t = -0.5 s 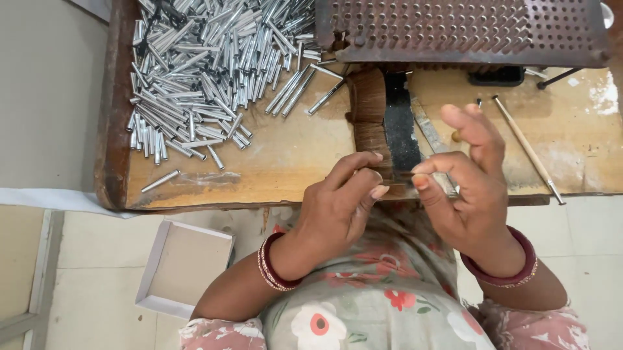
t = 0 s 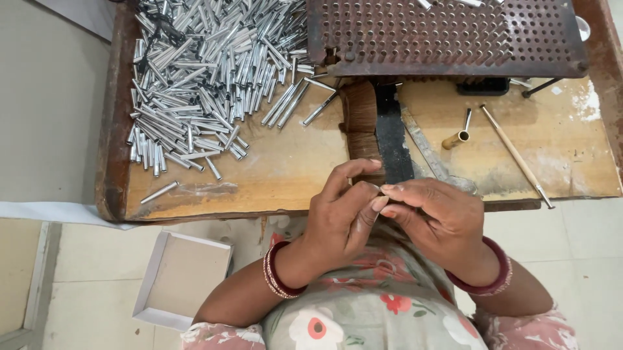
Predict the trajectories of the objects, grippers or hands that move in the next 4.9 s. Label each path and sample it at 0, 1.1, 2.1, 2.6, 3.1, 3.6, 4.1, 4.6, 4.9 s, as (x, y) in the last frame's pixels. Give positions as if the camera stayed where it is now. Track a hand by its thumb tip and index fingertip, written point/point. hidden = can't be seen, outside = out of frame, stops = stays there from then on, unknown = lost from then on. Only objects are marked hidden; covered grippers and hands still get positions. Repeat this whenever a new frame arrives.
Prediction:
small tuft of brown bristles: (384, 192) (417, 199) (446, 158) (458, 140) (464, 136) (463, 131) (469, 173) (440, 183) (439, 192)
left hand: (380, 196)/(377, 193) (415, 205)/(411, 212) (455, 161)/(494, 82) (356, 163)/(340, 170) (327, 154)/(318, 149) (332, 153)/(322, 147) (423, 177)/(420, 151) (439, 192)/(435, 197) (439, 196)/(435, 201)
right hand: (382, 211)/(389, 189) (424, 210)/(433, 201) (450, 187)/(488, 130) (445, 145)/(465, 136) (444, 141)/(462, 136) (456, 130)/(470, 121) (498, 175)/(486, 168) (461, 211)/(460, 183) (440, 194)/(448, 191)

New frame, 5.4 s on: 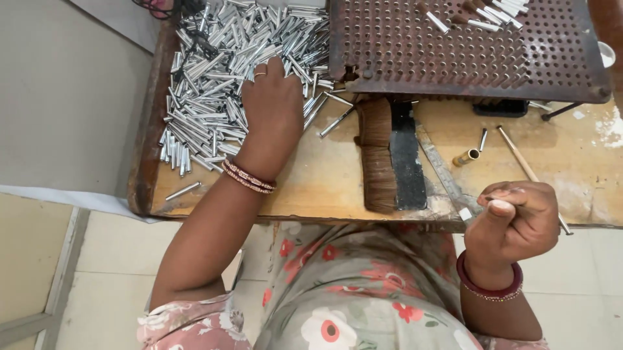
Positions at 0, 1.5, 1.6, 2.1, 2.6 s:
small tuft of brown bristles: (489, 197) (453, 219) (459, 222) (454, 223) (424, 207)
silver metal ferrule tube: hidden (436, 219) (433, 217) (434, 220) (405, 199)
left hand: (290, 96)/(291, 95) (415, 218)/(427, 209) (416, 215)/(424, 207) (422, 225)/(424, 215) (410, 210)/(409, 201)
right hand: (502, 198)/(502, 195) (437, 237)/(459, 205) (440, 257)/(462, 197) (453, 277)/(468, 202) (495, 169)/(512, 171)

